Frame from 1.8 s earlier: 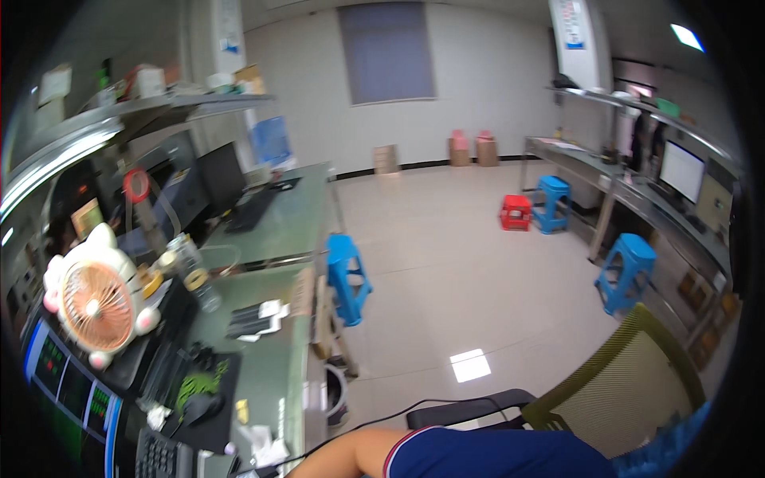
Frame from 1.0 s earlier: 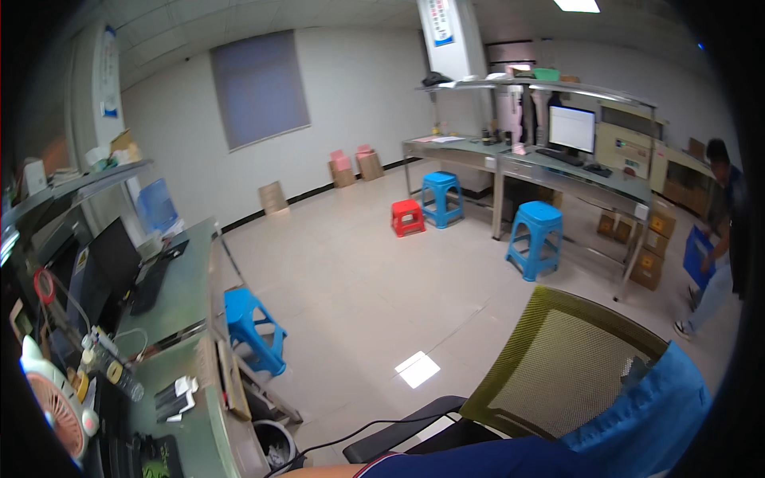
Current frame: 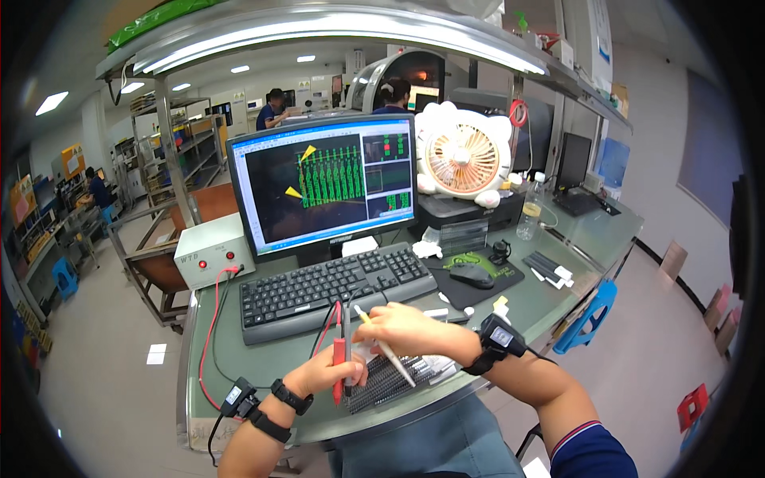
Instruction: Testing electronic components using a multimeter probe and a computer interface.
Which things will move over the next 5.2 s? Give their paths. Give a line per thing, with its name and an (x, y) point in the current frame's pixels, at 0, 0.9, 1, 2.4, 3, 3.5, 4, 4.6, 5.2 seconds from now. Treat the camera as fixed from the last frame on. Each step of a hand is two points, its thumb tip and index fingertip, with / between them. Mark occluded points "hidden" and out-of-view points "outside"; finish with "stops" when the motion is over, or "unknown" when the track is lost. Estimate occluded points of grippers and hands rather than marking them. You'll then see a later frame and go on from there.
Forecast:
red and gray test probes: (342, 356) (330, 360) (330, 359) (289, 350) (294, 340) (295, 345) (308, 336) (341, 363) (341, 367)
white craft knife with yellow collar: (386, 348) (414, 344) (420, 342) (453, 265) (479, 233) (476, 231) (444, 275) (444, 279) (451, 274)
black circuit board panel: (382, 376) (390, 367) (390, 365) (427, 275) (459, 238) (455, 238) (460, 234) stops
left hand: (360, 367)/(348, 384) (356, 378)/(344, 392) (356, 379)/(344, 392) (315, 349)/(323, 363) (317, 338)/(323, 355) (315, 340)/(325, 358) (331, 333)/(338, 337) (372, 375)/(367, 366) (374, 377)/(367, 369)
right hand: (373, 352)/(360, 342) (392, 337)/(397, 330) (394, 334)/(401, 328) (445, 260)/(438, 257) (477, 228)/(474, 227) (473, 224)/(473, 219) (431, 262)/(432, 258) (430, 265)/(431, 264) (434, 254)/(430, 254)

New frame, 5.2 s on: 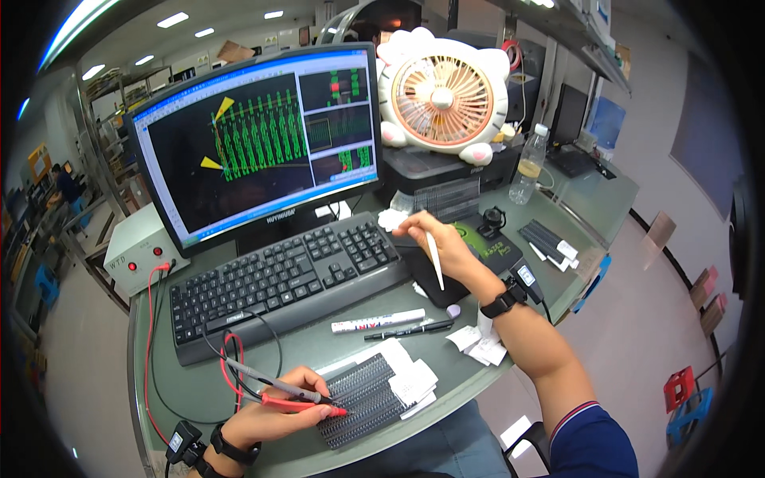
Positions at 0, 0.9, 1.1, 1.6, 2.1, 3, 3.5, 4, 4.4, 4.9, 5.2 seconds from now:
red and gray test probes: (289, 397) (291, 386) (289, 386) (293, 384) (251, 359) (204, 340) (205, 339) (207, 337) (206, 336) (210, 337) (240, 353)
white craft knife with yellow collar: (434, 256) (393, 228) (393, 250) (401, 243) (415, 274) (399, 419) (332, 413) (350, 393) (377, 361) (443, 342) (448, 314)
black circuit board panel with white label: (367, 397) (367, 397) (367, 397) (367, 397) (367, 397) (347, 385) (340, 390) (345, 383) (348, 378) (354, 370) (359, 389)
left hand: (331, 411)/(323, 396) (335, 405)/(331, 390) (333, 405)/(329, 390) (338, 404)/(334, 390) (288, 360)/(284, 350) (224, 323)/(221, 317) (232, 322)/(228, 318) (233, 322)/(228, 317) (228, 319)/(226, 316) (223, 318)/(228, 320) (270, 353)/(267, 347)
right hand: (410, 229)/(406, 228) (375, 215)/(381, 216) (372, 237)/(376, 236) (384, 221)/(391, 224) (386, 258)/(387, 252) (385, 414)/(380, 407) (341, 432)/(301, 400) (343, 430)/(300, 407) (353, 412)/(331, 357) (431, 384)/(415, 348) (420, 342)/(408, 309)

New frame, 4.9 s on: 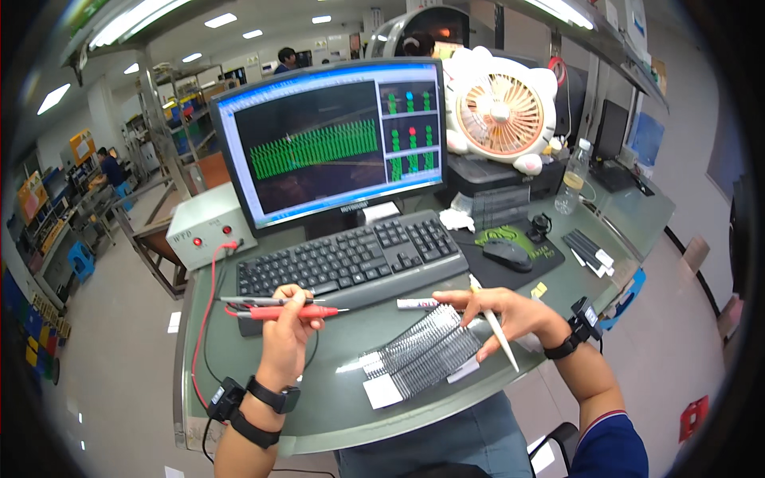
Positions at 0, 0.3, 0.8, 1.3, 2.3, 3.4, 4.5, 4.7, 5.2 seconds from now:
red and gray test probes: (281, 308) (311, 323) (347, 348) (345, 349) (344, 345) (344, 343) (343, 354) (346, 352) (340, 357)
white craft knife with yellow collar: (494, 324) (500, 297) (501, 275) (514, 267) (512, 268) (514, 265) (489, 332) (483, 341) (472, 365)
black circuit board panel with white label: (415, 344) (417, 361) (427, 354) (428, 359) (421, 360) stops
left hand: (297, 292)/(300, 294) (341, 324)/(337, 320) (384, 365)/(374, 356) (383, 366)/(376, 361) (384, 363)/(377, 357) (385, 362)/(377, 356) (382, 368)/(371, 357) stops
right hand: (480, 362)/(469, 328) (475, 319)/(466, 292) (460, 260)/(451, 268) (498, 267)/(499, 243) (498, 266)/(497, 245) (499, 266)/(500, 245) (452, 361)/(431, 358) (450, 367)/(443, 364) (445, 383)/(438, 374)

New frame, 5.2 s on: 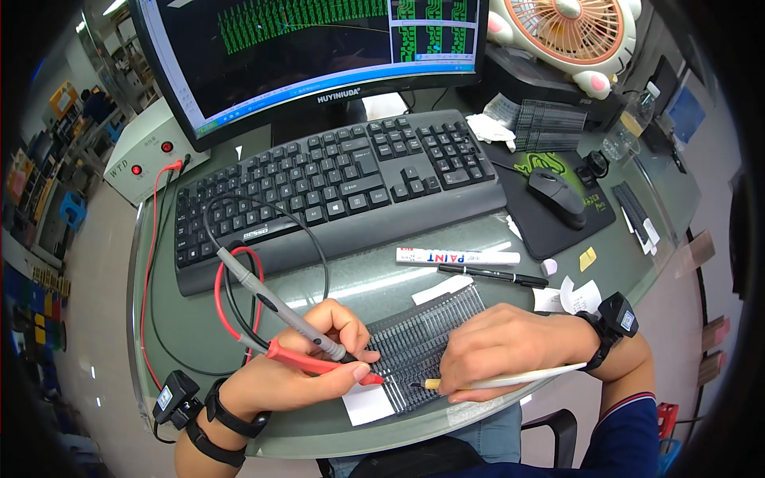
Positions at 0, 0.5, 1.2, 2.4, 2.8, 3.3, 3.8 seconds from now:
right hand: (458, 397)/(451, 384) (448, 396)/(443, 383) (449, 394)/(445, 380) (447, 395)/(444, 379) (454, 390)/(450, 378) (458, 387)/(457, 378) (465, 382)/(464, 373)

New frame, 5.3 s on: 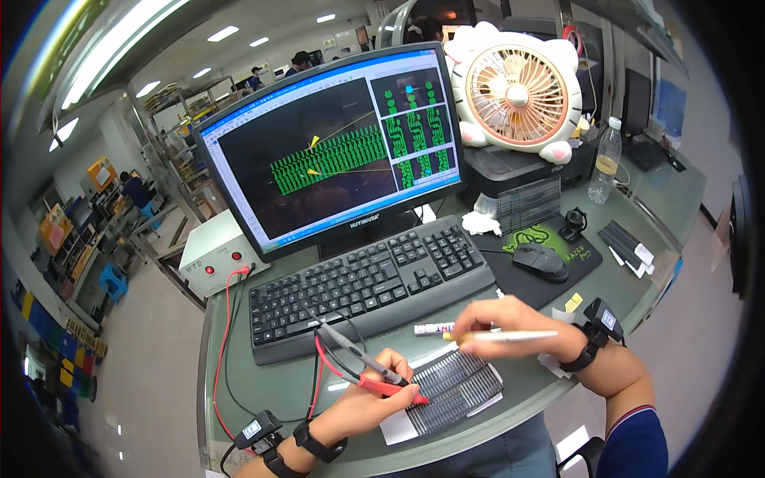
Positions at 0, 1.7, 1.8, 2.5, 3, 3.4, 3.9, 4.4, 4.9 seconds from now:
red and gray test probes: (371, 375) (371, 379) (372, 379) (374, 373) (369, 374) (369, 373) (357, 365) (329, 381) (383, 453)
white craft knife with yellow collar: (500, 336) (498, 345) (496, 355) (481, 376) (481, 385) (485, 391) (498, 354) (473, 372) (481, 354)
black circuit board panel with white label: (452, 390) (452, 390) (452, 390) (452, 390) (452, 390) (452, 390) (452, 390) (432, 389) (430, 376)
white paint marker: (445, 327) (487, 336) (487, 348) (481, 373) (483, 382) (486, 389) (496, 357) (464, 373) (470, 355)
white marker cap: (424, 329) (424, 369) (425, 369) (424, 366) (422, 366) (423, 366) (410, 359) (379, 343) (397, 393)
left hand: (418, 390)/(402, 379) (416, 391)/(427, 393) (417, 391)/(427, 393) (412, 388)/(421, 391) (413, 387)/(424, 391) (413, 387)/(424, 390) (399, 373)/(413, 384) (381, 372)/(387, 371) (407, 411)/(402, 401)
right hand: (466, 349)/(459, 333) (457, 366)/(463, 357) (457, 378)/(463, 369) (447, 402)/(459, 387) (450, 413)/(462, 399) (456, 421)/(468, 406) (467, 385)/(456, 368) (463, 411)/(449, 369) (459, 405)/(449, 347)

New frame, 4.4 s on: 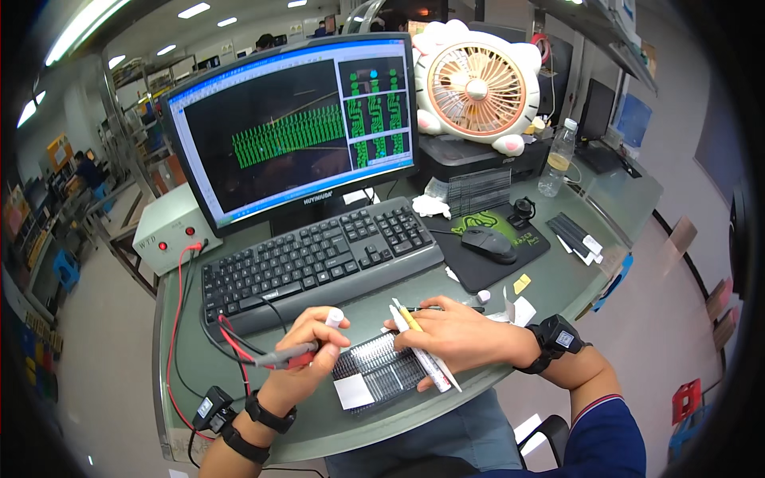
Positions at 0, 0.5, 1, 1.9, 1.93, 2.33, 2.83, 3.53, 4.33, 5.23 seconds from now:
red and gray test probes: (287, 356) (348, 430) (344, 445) (313, 398) (311, 392) (300, 332) (311, 325) (311, 324) (311, 323) (267, 324)
white craft knife with yellow collar: (428, 347) (437, 326) (471, 335) (429, 308) (429, 306) (454, 261) (419, 329) (417, 332) (419, 342) (437, 273)
black circuit board panel with white label: (388, 366) (388, 351) (386, 363) (396, 368) (395, 367) (391, 351) (387, 361) (385, 362) (380, 361) (348, 263)
white paint marker: (420, 348) (425, 326) (464, 320) (406, 299) (403, 299) (442, 243) (419, 332) (418, 335) (419, 344) (423, 269)
white marker cap: (333, 318) (356, 369) (352, 396) (338, 345) (338, 343) (340, 333) (341, 331) (342, 330) (342, 329) (288, 304)
left hand: (338, 346)/(344, 345) (367, 386)/(362, 374) (350, 392)/(354, 392) (361, 377)/(351, 368) (359, 375)/(350, 365) (351, 355)/(344, 350) (353, 351)/(347, 348) (355, 352)/(347, 349) (354, 351)/(347, 347) (267, 303)/(296, 318)
right hand: (421, 386)/(404, 344) (419, 377)/(405, 319) (422, 355)/(420, 350) (378, 320)/(390, 329) (374, 312)/(386, 323) (413, 247)/(418, 252) (381, 352)/(393, 335) (379, 354)/(396, 340) (383, 365)/(397, 352) (385, 267)/(401, 251)

